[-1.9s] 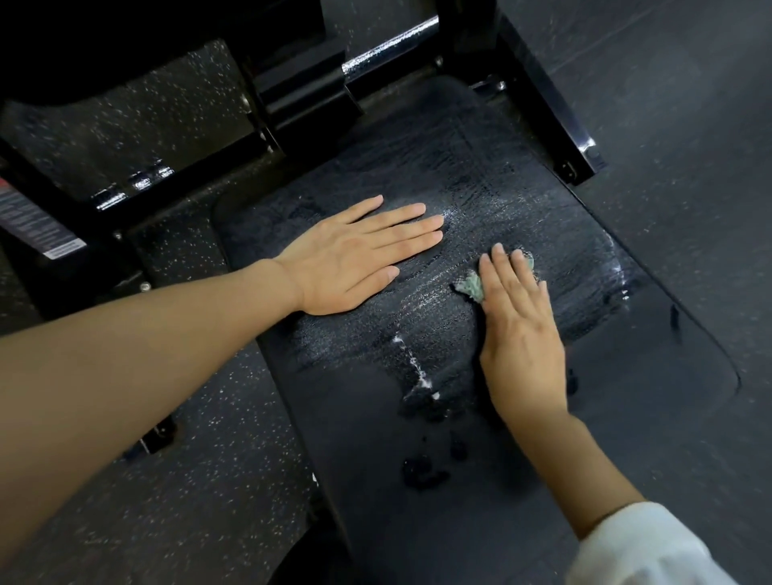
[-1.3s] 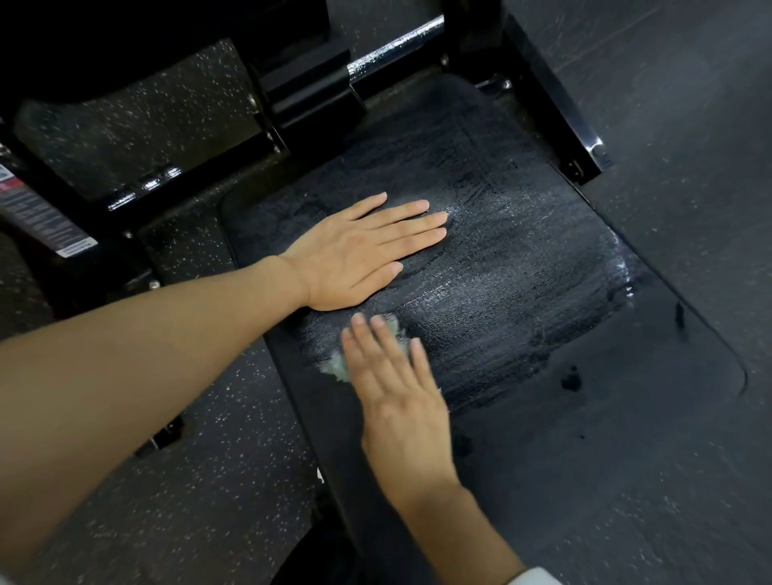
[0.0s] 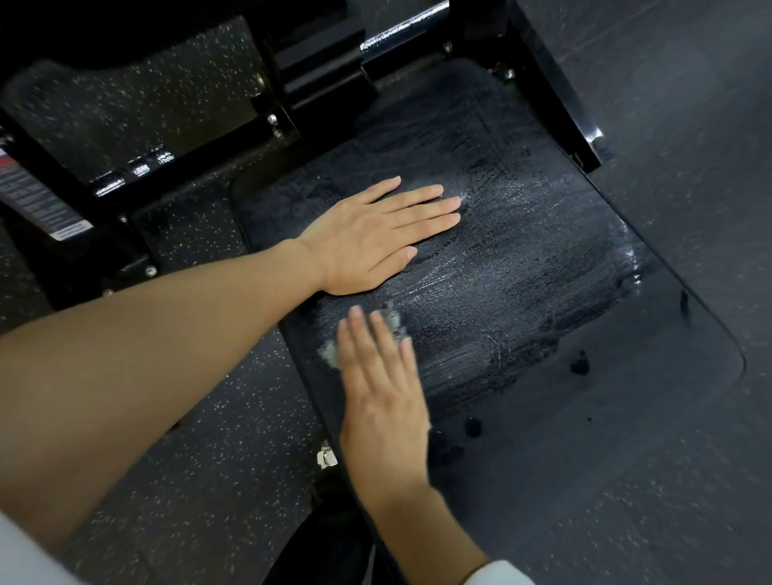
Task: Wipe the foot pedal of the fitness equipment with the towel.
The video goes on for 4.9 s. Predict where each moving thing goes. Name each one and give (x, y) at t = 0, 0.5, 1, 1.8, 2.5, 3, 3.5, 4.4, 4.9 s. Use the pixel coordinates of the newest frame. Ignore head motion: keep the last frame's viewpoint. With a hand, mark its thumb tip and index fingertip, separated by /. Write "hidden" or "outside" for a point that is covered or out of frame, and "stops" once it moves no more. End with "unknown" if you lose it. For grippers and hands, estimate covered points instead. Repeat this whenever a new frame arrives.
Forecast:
small green towel: (362, 339) (400, 322) (339, 345) (397, 341) (441, 340) (574, 255) (510, 324) (587, 313) (602, 246)
left hand: (412, 245)/(451, 211) (410, 246)/(452, 212) (414, 246)/(451, 212) (416, 256)/(444, 211) (421, 261)/(444, 212) (443, 277)/(458, 223) (473, 288)/(486, 232) (531, 275)/(541, 219) (548, 263)/(558, 205)
right hand: (374, 388)/(356, 318) (415, 358)/(387, 301) (345, 382)/(324, 327) (389, 363)/(385, 319) (434, 365)/(423, 321) (570, 281)/(559, 240) (521, 344)/(494, 302) (600, 336)/(570, 294) (610, 275)/(598, 229)

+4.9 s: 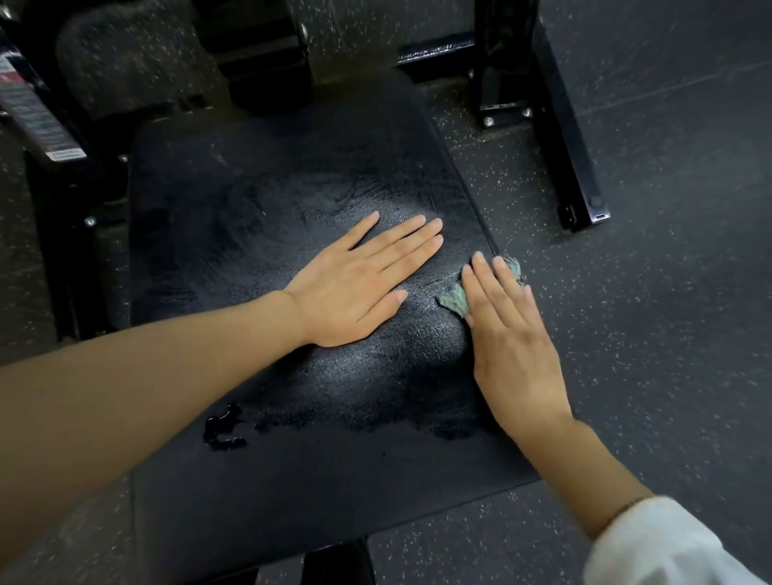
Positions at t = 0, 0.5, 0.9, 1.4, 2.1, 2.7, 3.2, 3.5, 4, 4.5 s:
small green towel: (480, 288) (496, 331) (463, 252) (481, 295) (498, 364) (477, 310) (388, 358) (465, 337) (276, 380) (331, 373)
left hand: (404, 286)/(433, 231) (406, 281)/(434, 226) (407, 278)/(434, 223) (406, 279)/(435, 222) (407, 277)/(435, 223) (398, 299)/(425, 244) (347, 336)/(386, 291) (330, 336)/(375, 296) (289, 328)/(339, 293) (261, 325)/(312, 289)
right hand: (484, 321)/(477, 269) (498, 358)/(486, 311) (465, 273)/(460, 235) (481, 318)/(475, 273) (494, 391)/(491, 341) (464, 332)/(473, 287) (391, 390)/(387, 336) (454, 360)/(466, 315) (260, 426)/(280, 355) (323, 408)/(336, 349)

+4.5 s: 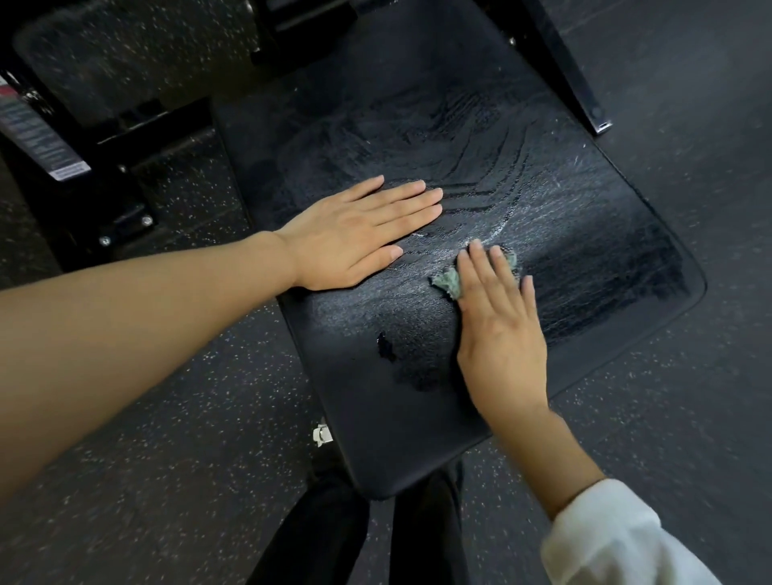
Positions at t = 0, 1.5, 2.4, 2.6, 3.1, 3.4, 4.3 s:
small green towel: (474, 275) (354, 334) (394, 329) (429, 317) (343, 383) (440, 342) (444, 359)
left hand: (401, 245)/(435, 203) (392, 246)/(427, 207) (394, 252)/(425, 206) (395, 259)/(426, 211) (400, 271)/(430, 221) (405, 284)/(432, 233) (407, 290)/(435, 239)
right hand: (477, 306)/(470, 254) (379, 374)/(348, 311) (416, 367)/(385, 306) (438, 354)/(421, 295) (356, 421)/(332, 363) (456, 382)/(431, 322) (470, 410)/(438, 335)

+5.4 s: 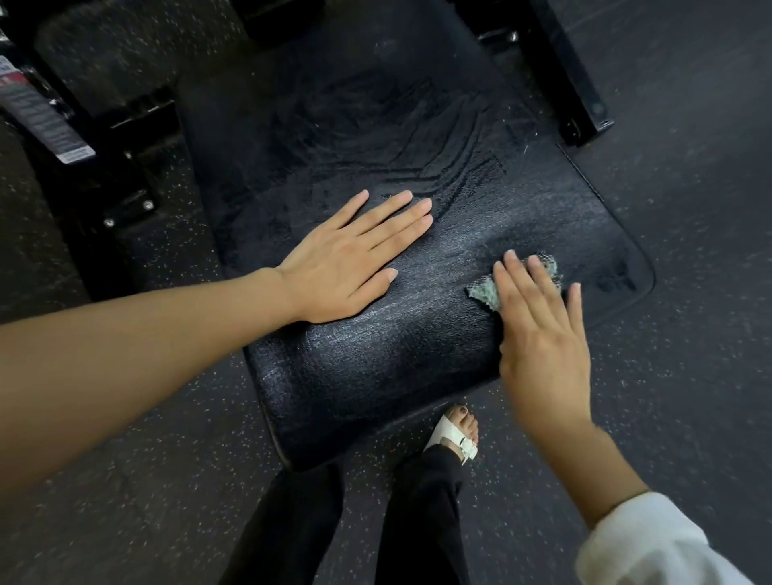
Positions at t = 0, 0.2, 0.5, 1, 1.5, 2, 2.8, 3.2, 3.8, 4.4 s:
small green towel: (513, 283) (505, 288) (420, 326) (554, 272) (500, 296) (619, 247) (560, 247) (530, 188) (498, 125) (487, 120)
left hand: (393, 264)/(423, 212) (404, 262)/(432, 209) (419, 257)/(445, 206) (442, 250)/(466, 199) (450, 248)/(473, 195) (450, 244)/(474, 192) (451, 240)/(471, 184) (450, 222)/(456, 160) (452, 194)/(432, 141) (454, 177)/(422, 130)
right hand: (528, 333)/(506, 265) (507, 333)/(496, 270) (428, 367)/(403, 307) (574, 315)/(546, 252) (516, 339)/(484, 281) (635, 283)/(621, 223) (578, 285)/(551, 228) (550, 225)/(519, 167) (531, 158)/(482, 109) (516, 149)/(468, 100)

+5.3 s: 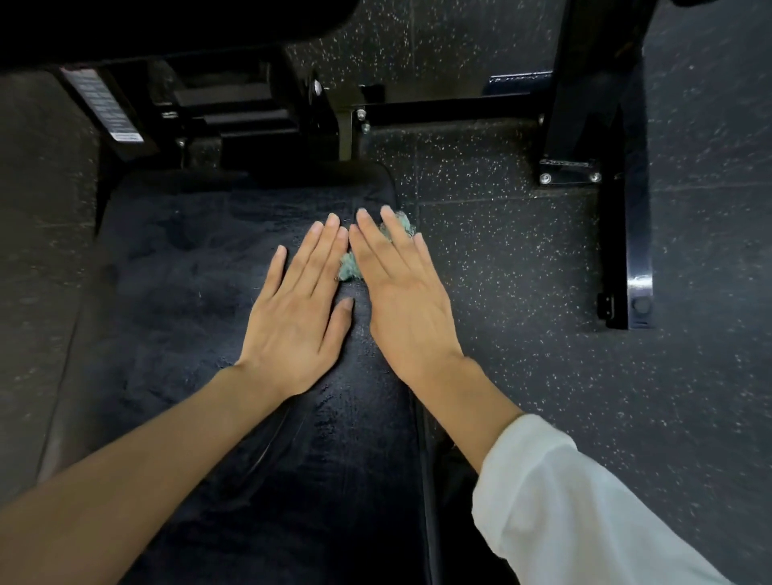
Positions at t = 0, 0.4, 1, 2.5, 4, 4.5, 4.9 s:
small green towel: (375, 248) (379, 255) (396, 233) (393, 201) (397, 244) (404, 323) (402, 281)
left hand: (345, 290)/(338, 227) (350, 272)/(342, 209) (381, 243)/(369, 186) (369, 255)/(375, 197) (372, 255)/(368, 200) (364, 312)/(372, 249) (365, 310)/(375, 246)
right hand: (380, 280)/(360, 222) (399, 292)/(375, 229) (396, 245)/(400, 199) (401, 214)/(397, 176) (403, 251)/(402, 211) (407, 325)/(408, 276) (407, 291)/(410, 246)

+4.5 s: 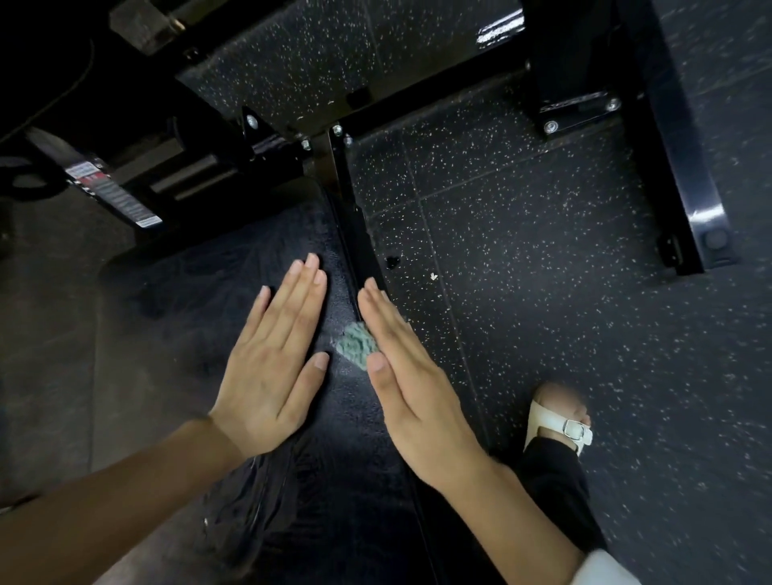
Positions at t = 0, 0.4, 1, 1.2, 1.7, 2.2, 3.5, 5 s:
small green towel: (367, 344) (359, 296) (396, 398) (365, 344) (405, 446) (370, 350) (433, 522) (414, 452)
left hand: (324, 340)/(319, 270) (324, 338)/(319, 267) (339, 366)/(326, 294) (347, 389)/(332, 316) (347, 388)/(333, 314) (349, 387)/(332, 312) (357, 436)/(344, 359) (392, 517)/(380, 432)
right hand: (367, 346)/(362, 289) (364, 306)/(360, 255) (394, 405)/(386, 342) (370, 350)/(364, 294) (402, 469)/(394, 392) (374, 356)/(370, 298) (432, 547)/(417, 462) (422, 469)/(409, 408)

